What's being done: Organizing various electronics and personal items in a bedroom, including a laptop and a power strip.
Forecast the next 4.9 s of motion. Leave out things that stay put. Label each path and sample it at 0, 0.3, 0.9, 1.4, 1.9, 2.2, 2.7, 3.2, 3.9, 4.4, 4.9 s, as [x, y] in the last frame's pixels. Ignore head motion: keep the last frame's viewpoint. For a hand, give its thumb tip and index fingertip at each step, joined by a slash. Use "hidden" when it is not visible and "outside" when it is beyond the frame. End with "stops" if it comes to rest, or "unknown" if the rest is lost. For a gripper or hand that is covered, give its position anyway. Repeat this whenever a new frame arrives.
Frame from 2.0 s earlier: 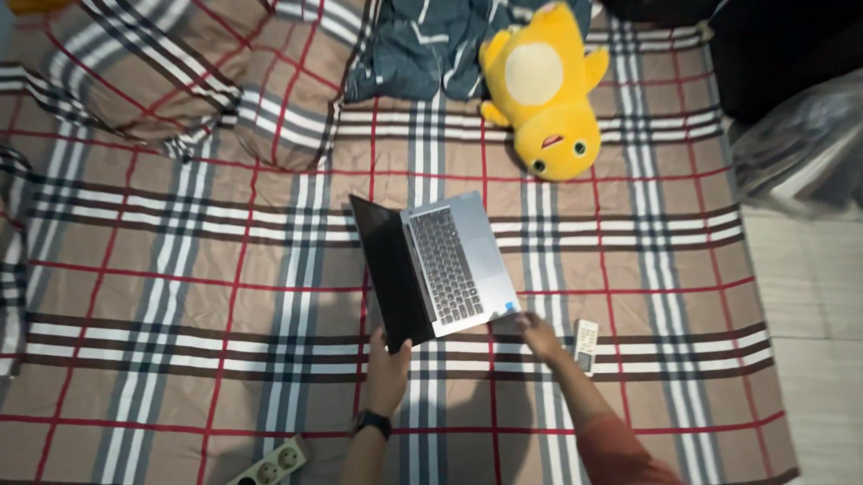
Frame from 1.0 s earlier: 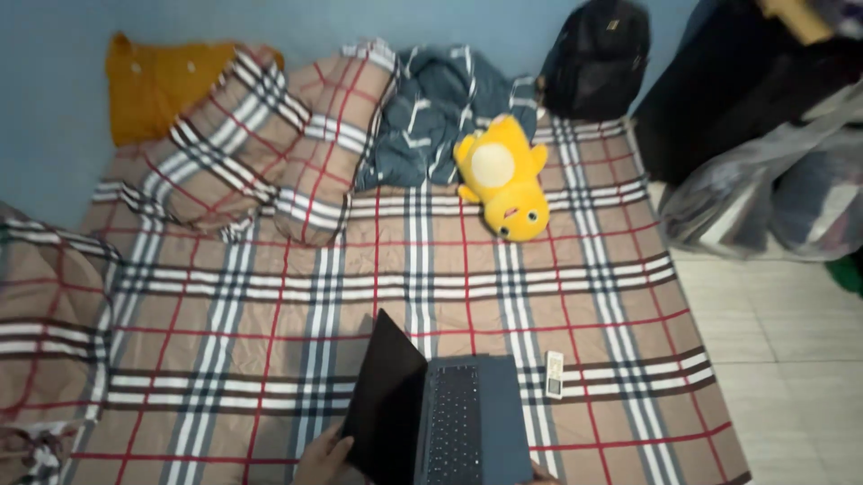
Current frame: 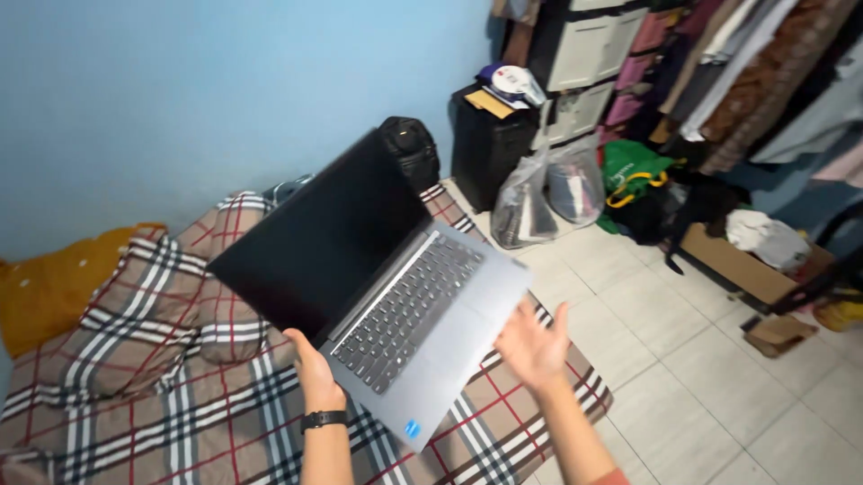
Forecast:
gray laptop: [378, 290] [460, 331] [725, 461] outside outside outside outside outside outside outside outside
left hand: [285, 331]/[310, 344] [364, 311]/[386, 323] [624, 350]/[642, 376] [821, 440]/[835, 447] outside outside outside outside outside outside outside
right hand: [571, 302]/[510, 293] [600, 332]/[552, 342] outside outside outside outside unknown

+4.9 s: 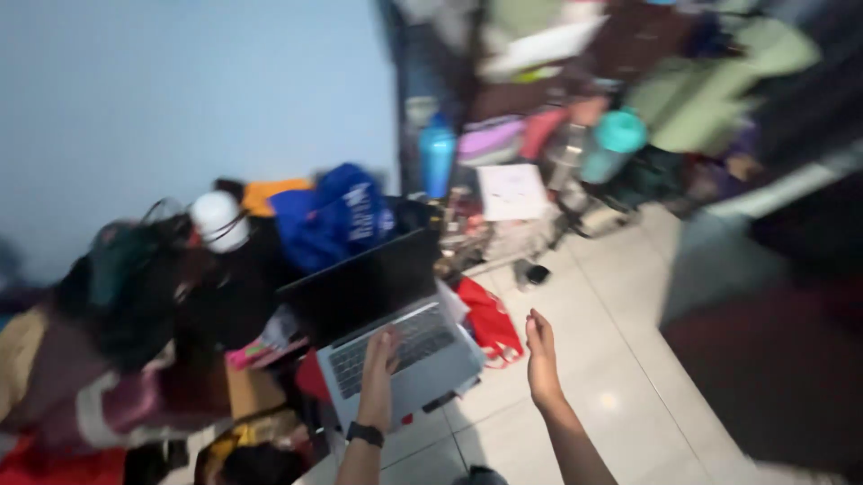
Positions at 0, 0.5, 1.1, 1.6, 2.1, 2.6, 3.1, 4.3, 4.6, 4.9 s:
left hand: [380, 336]/[391, 327] [601, 394]/[605, 384] outside outside outside outside outside unknown
right hand: [534, 323]/[533, 311] outside outside outside outside outside outside unknown

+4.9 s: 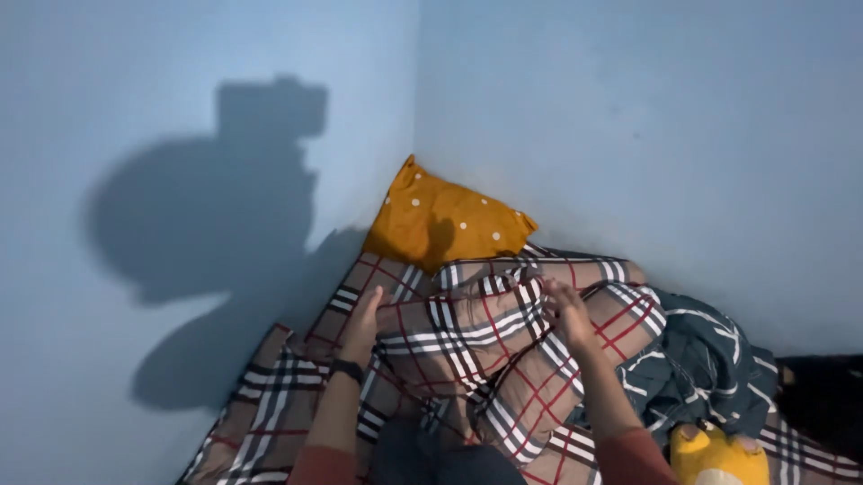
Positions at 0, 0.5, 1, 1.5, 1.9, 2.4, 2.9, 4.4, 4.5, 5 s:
brown plaid pillow: [458, 337] [455, 339] [465, 340] [406, 294] [397, 256] stops
brown plaid pillow: [263, 420] [263, 420] [263, 420] [263, 420] [263, 420] [255, 475] outside outside stops
left hand: [376, 288]/[384, 288] [406, 304]/[410, 306] [418, 339]/[394, 302] [348, 290]/[343, 280] [326, 431]/[327, 428] outside outside outside outside outside
right hand: [555, 283]/[549, 282] [483, 312]/[488, 287] [497, 316]/[487, 307] [421, 223]/[409, 207] [310, 338]/[303, 316] [267, 407]/[270, 394] [171, 444]/[175, 437] [121, 414]/[104, 425] [114, 412]/[99, 423] [91, 333]/[76, 348]

